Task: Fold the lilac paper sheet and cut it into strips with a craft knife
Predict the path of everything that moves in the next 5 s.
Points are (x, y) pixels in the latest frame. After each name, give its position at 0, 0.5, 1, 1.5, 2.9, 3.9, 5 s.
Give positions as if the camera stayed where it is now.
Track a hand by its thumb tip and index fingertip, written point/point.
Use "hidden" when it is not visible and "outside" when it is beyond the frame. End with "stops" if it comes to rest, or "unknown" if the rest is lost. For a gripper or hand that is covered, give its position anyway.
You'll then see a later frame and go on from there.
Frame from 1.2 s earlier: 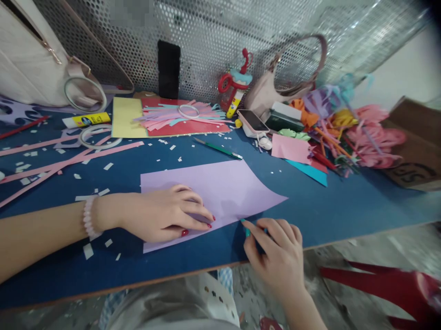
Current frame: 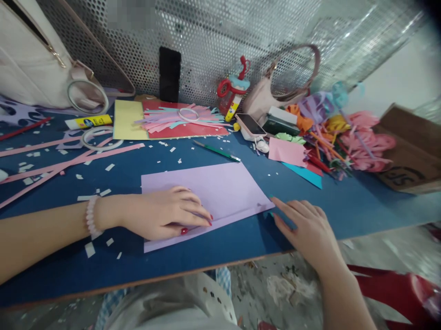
lilac paper sheet: (205, 196) (207, 193) (155, 179) (145, 182) (144, 173) stops
green craft knife: (217, 151) (217, 151) (216, 149) (215, 148) (227, 243) (218, 238) (222, 236)
left hand: (185, 226)/(213, 231) (186, 217)/(210, 224) (188, 227)/(210, 203) (185, 210)/(197, 210) (181, 224)/(200, 208) (182, 232)/(203, 205) (177, 247)/(200, 212)
right hand: (276, 211)/(271, 200) (274, 189)/(265, 186) (194, 139)/(179, 129) (219, 152)/(216, 150) (244, 247)/(217, 240) (227, 244)/(207, 231) (231, 244)/(212, 231)

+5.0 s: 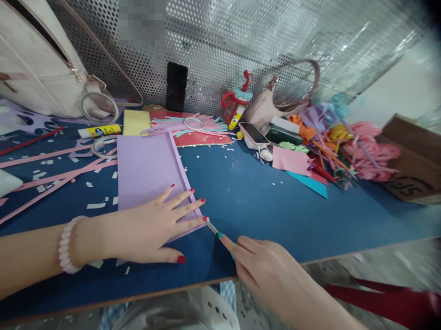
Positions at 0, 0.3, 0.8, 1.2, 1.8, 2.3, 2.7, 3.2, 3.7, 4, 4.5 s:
green craft knife: (229, 247) (235, 246) (224, 241) (226, 233) (225, 228) (221, 220) (218, 215) (213, 204) (207, 195) (207, 191) (200, 182)
left hand: (184, 259)/(207, 222) (184, 247)/(202, 206) (183, 243)/(199, 204) (183, 242)/(201, 207) (185, 241)/(197, 202) (183, 243)/(191, 194) (183, 245)/(189, 191) stops
right hand: (239, 256)/(219, 242) (248, 251)/(227, 239) (236, 248)/(217, 240) (237, 240)/(219, 232) (235, 235)/(218, 226) (230, 225)/(214, 219) (226, 217)/(210, 213) (219, 206)/(205, 201) (214, 198)/(199, 192) (211, 194)/(197, 188) (205, 185)/(193, 179)

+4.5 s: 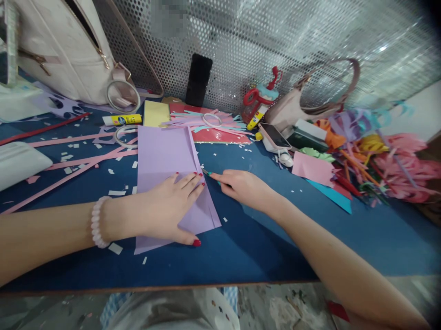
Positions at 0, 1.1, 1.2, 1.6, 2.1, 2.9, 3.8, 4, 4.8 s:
lilac paper sheet: (170, 177) (171, 177) (171, 177) (176, 195) (176, 219) stops
green craft knife: (218, 181) (211, 167) (210, 166) (220, 180) (229, 196) (230, 191) (224, 176) (225, 176) (223, 170)
left hand: (199, 242)/(202, 188) (200, 242)/(202, 187) (199, 241)/(202, 188) (209, 282)/(210, 213) (198, 195)/(213, 173) (195, 195)/(211, 177) (195, 196)/(208, 174) (195, 194)/(208, 174) (193, 173)/(209, 164)
right hand: (223, 184)/(210, 177) (215, 170)/(204, 163) (213, 169)/(203, 163) (225, 184)/(211, 177) (233, 200)/(218, 190) (233, 196)/(219, 187) (227, 181)/(215, 173) (228, 180)/(216, 173) (224, 174)/(213, 167)

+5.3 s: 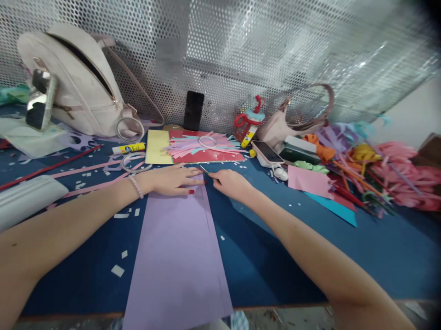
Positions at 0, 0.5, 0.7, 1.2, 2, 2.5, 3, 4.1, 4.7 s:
lilac paper sheet: (177, 238) (179, 235) (179, 235) (179, 235) (179, 235) (179, 235) (189, 224) (210, 197) (216, 193)
green craft knife: (214, 178) (218, 177) (223, 178) stops
lilac paper strip: (214, 238) (236, 219) (233, 220) (199, 142) hidden hidden hidden hidden hidden
left hand: (191, 192)/(205, 184) (193, 187)/(190, 186) (192, 179)/(190, 179) (174, 146)/(175, 150) unknown
right hand: (216, 181)/(208, 176) (214, 186)/(210, 182) (213, 195)/(208, 190) (230, 141)/(225, 141) (202, 139)/(204, 133) (221, 176)/(217, 164) (227, 178)/(212, 167) (246, 187)/(248, 195) (224, 216)/(223, 223)

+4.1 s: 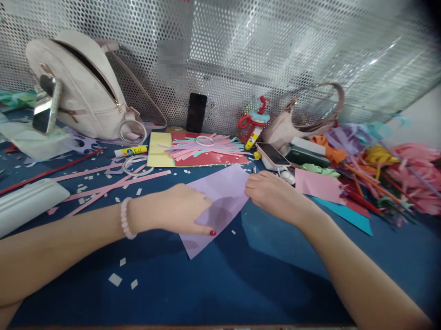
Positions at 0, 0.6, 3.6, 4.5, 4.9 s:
lilac paper sheet: (212, 202) (218, 198) (230, 205) (228, 206) (227, 209)
left hand: (212, 231)/(198, 216) (200, 243)/(194, 238) (166, 269)/(168, 262) (167, 235)/(166, 238) (167, 239)/(164, 238)
right hand: (250, 192)/(252, 200) (226, 223)/(225, 230) (192, 234)/(201, 239) (180, 240)/(183, 245) (179, 248)/(174, 254)

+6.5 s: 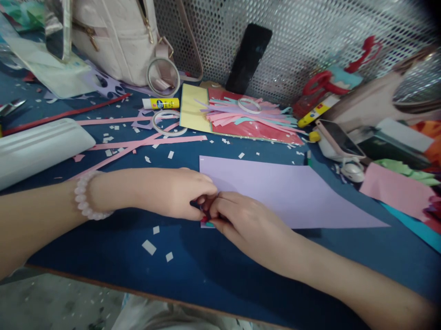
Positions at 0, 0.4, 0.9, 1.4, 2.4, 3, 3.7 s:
left hand: (204, 215)/(199, 211) (205, 215)/(200, 211) (203, 216)/(202, 214) (183, 234)/(192, 232) (180, 259)/(202, 232) (181, 260)/(202, 233) (181, 260)/(201, 237)
right hand: (215, 217)/(212, 222) (212, 217)/(210, 222) (222, 221)/(222, 225) (217, 220)/(219, 226) (216, 217)/(225, 227) stops

